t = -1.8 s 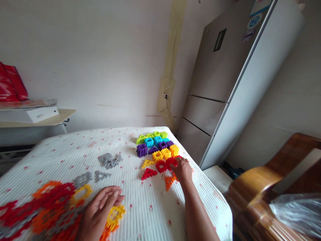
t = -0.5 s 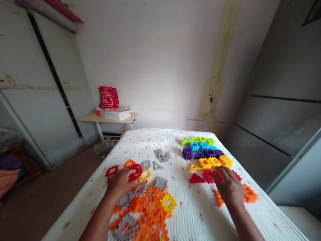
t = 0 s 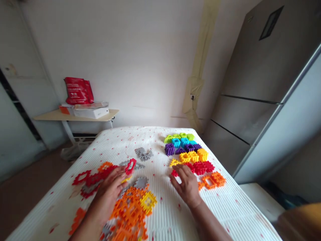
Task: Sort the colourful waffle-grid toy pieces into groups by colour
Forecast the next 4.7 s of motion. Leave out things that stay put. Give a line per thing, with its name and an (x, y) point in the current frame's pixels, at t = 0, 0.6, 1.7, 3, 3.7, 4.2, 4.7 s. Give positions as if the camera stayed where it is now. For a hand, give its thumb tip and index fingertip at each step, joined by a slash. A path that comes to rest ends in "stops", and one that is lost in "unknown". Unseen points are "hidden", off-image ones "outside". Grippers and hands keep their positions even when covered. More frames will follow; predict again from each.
red square frame piece: (130, 166) (157, 182) (153, 185) (189, 166) hidden hidden hidden
left hand: (125, 174)/(125, 168) (152, 187)/(152, 180) (150, 186)/(150, 183) (150, 186)/(147, 180) (116, 172)/(121, 170) (106, 180)/(115, 168) (114, 175)/(118, 171)
right hand: (173, 176)/(172, 168) (153, 194)/(158, 173) (150, 198)/(154, 178) (189, 169)/(191, 169) (187, 167)/(188, 163) (181, 168)/(181, 165) (179, 170)/(178, 167)

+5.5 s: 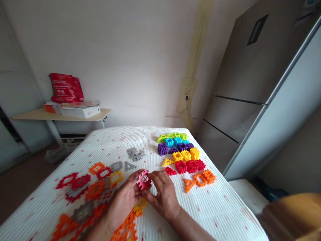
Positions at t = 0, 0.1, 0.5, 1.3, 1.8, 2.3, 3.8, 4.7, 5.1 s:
red window-grid piece: (144, 179) (144, 179) (182, 157) (195, 164) hidden hidden hidden hidden hidden
red window-grid piece: hidden hidden hidden hidden hidden hidden (112, 167) (150, 182) (149, 183)
left hand: (137, 178)/(144, 171) (137, 179)/(143, 171) (142, 183)/(141, 176) (142, 185)/(144, 181) (131, 180)/(135, 177) unknown
right hand: (146, 190)/(146, 176) (145, 191)/(146, 177) (183, 164)/(183, 159) (193, 168)/(195, 167) (191, 164)/(195, 161) (187, 162)/(189, 160) (181, 164)/(180, 163) (154, 182)/(155, 177) (154, 186)/(156, 179)

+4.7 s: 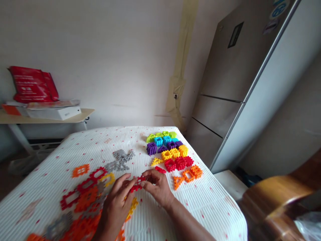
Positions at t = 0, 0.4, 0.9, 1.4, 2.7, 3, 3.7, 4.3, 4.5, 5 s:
red window-grid piece: (137, 183) (136, 185) (131, 184) (165, 156) hidden hidden hidden hidden hidden hidden
red square frame piece: (86, 185) (86, 185) (86, 185) (86, 185) (86, 185) (86, 185) (111, 174) (132, 183) (131, 184) (129, 190)
left hand: (131, 189)/(137, 180) (130, 186)/(131, 178) (127, 184)/(123, 177) (126, 183)/(123, 175) (77, 188)/(80, 185) (84, 190)/(87, 184) (100, 180)/(104, 180) (127, 189)/(128, 182) (127, 190)/(130, 181) (125, 187)/(125, 186)
right hand: (141, 184)/(142, 179) (141, 188)/(143, 180) (132, 196)/(135, 182) (166, 165)/(167, 157) (179, 158)/(181, 155) (174, 160)/(174, 157) (155, 172)/(151, 170) (127, 196)/(135, 174) (129, 195)/(134, 175) (135, 195)/(129, 182)

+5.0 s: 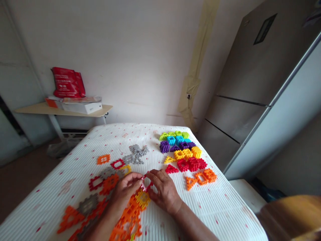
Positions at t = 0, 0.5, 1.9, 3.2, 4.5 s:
red square frame piece: (146, 183) (148, 178) (182, 163) hidden hidden
red square frame piece: (118, 164) (118, 164) (118, 164) (127, 159) (181, 162)
left hand: (143, 179)/(142, 179) (143, 178)/(140, 180) (143, 176)/(141, 175) (125, 161)/(123, 164) (143, 173)/(142, 171)
right hand: (151, 189)/(146, 175) (149, 188)/(149, 174) (185, 167)/(184, 166) (164, 174)/(161, 173) (184, 165)/(184, 164)

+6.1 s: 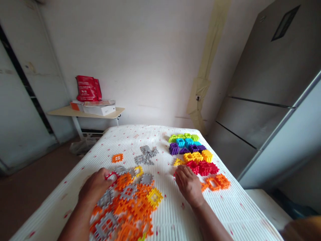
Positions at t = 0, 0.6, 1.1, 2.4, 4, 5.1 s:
red square frame piece: hidden (134, 169) (157, 181) (192, 165) hidden hidden
orange window-grid piece: (117, 158) (117, 158) (117, 158) (117, 158) hidden (187, 178)
right hand: (178, 174)/(175, 174) (173, 177)/(168, 177) (162, 186)/(161, 178) (194, 168)/(197, 168) (171, 180)/(168, 178) (187, 187)/(189, 176)

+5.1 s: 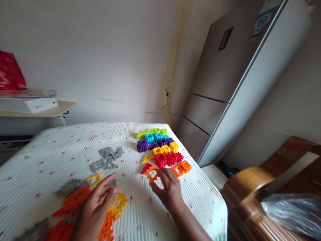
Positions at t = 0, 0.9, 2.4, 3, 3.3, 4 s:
orange window-grid piece: (152, 173) (179, 169) stops
orange square waffle piece: (76, 199) (76, 199) (79, 196) (110, 193) (118, 195) (143, 194)
left hand: (117, 186)/(114, 176) (118, 188)/(115, 178) (71, 207)/(78, 191) (105, 201)/(109, 181) (111, 202)/(114, 183) (97, 199)/(102, 184)
right hand: (153, 182)/(155, 171) (179, 174)/(178, 171) (120, 195)/(119, 198) (117, 198)/(118, 182) (127, 194)/(123, 187) (145, 204)/(147, 191)

